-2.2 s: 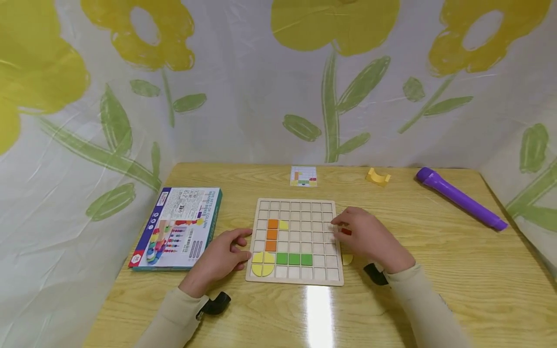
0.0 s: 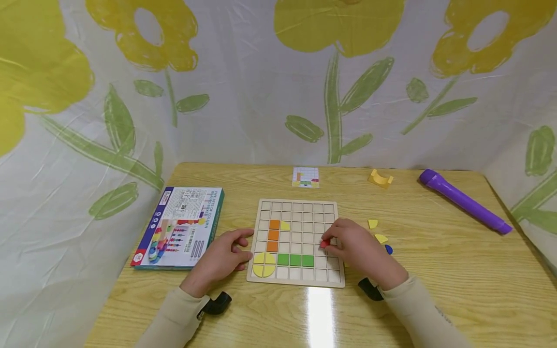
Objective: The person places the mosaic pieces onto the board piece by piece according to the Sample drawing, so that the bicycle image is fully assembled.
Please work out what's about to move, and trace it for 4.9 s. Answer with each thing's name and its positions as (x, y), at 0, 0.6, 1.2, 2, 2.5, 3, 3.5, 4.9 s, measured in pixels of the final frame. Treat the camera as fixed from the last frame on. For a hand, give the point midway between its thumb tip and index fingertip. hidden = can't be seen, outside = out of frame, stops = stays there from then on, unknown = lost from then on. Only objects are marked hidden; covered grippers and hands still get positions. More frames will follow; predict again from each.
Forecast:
red square mosaic piece: hidden hidden hidden hidden hidden (347, 235) (347, 235) (331, 250)
right hand: (316, 246) (312, 250) (312, 251) (312, 251) (330, 243) (340, 234) (337, 235) (324, 249)

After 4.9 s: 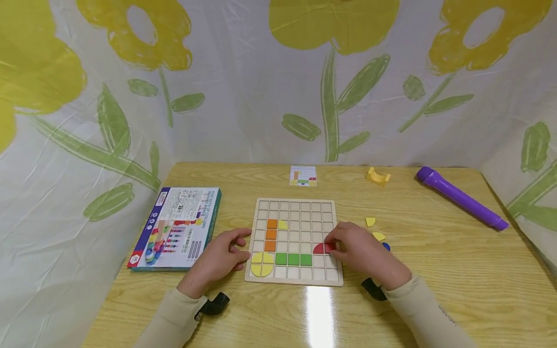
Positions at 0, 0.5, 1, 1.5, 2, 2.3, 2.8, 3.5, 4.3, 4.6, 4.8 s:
yellow quarter-circle mosaic piece: (379, 236) (379, 236) (379, 236) (379, 236) (379, 236) (379, 236) (378, 236) (373, 234) (335, 248) (321, 257) (320, 259)
right hand: (322, 248) (322, 248) (321, 248) (342, 238) (369, 238) (373, 238) (370, 237) (364, 235) (330, 248) (314, 258) (313, 259)

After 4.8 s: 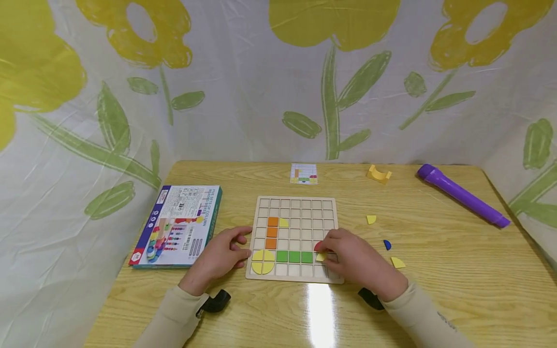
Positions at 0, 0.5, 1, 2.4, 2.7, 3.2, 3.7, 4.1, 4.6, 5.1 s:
yellow quarter-circle mosaic piece: (398, 262) (398, 262) (398, 262) (397, 262) (397, 262) (392, 261) (375, 257) (341, 254) (333, 257) (331, 257)
right hand: (314, 257) (313, 258) (312, 257) (383, 262) (385, 262) (380, 262) (364, 256) (333, 253) (323, 257) (320, 257)

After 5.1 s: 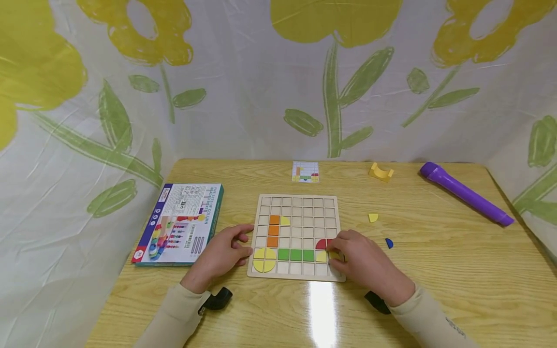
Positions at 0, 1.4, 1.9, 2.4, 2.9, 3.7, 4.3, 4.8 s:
yellow quarter-circle mosaic piece: (349, 255) (349, 255) (349, 257) (351, 260) (354, 261) (337, 260) (323, 266) (322, 267)
right hand: (321, 255) (346, 252) (341, 256) (344, 259) (349, 259) (335, 262) (322, 267) (319, 267)

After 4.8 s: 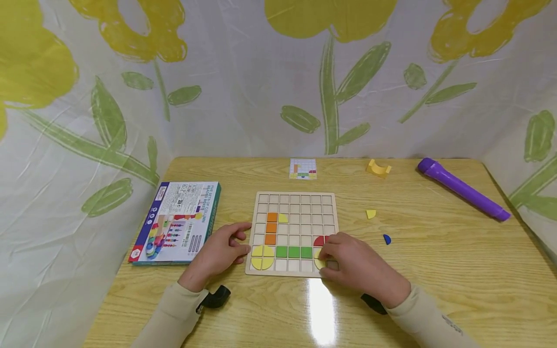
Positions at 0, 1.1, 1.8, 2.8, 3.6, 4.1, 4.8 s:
yellow quarter-circle mosaic piece: (371, 214) hidden (369, 214) (348, 239) (333, 264) stops
right hand: (317, 264) (356, 223) (361, 215) (340, 239) (325, 265) stops

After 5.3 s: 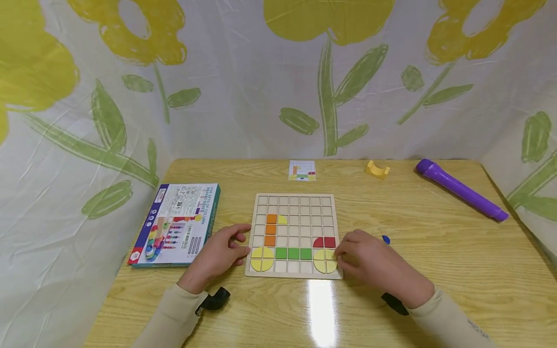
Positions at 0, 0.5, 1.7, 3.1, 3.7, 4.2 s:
blue semicircle mosaic piece: (386, 239) (387, 240) (381, 234) (302, 261) (291, 265) (292, 264)
right hand: (332, 258) (377, 240) (369, 235) (298, 261) (286, 264) (289, 263)

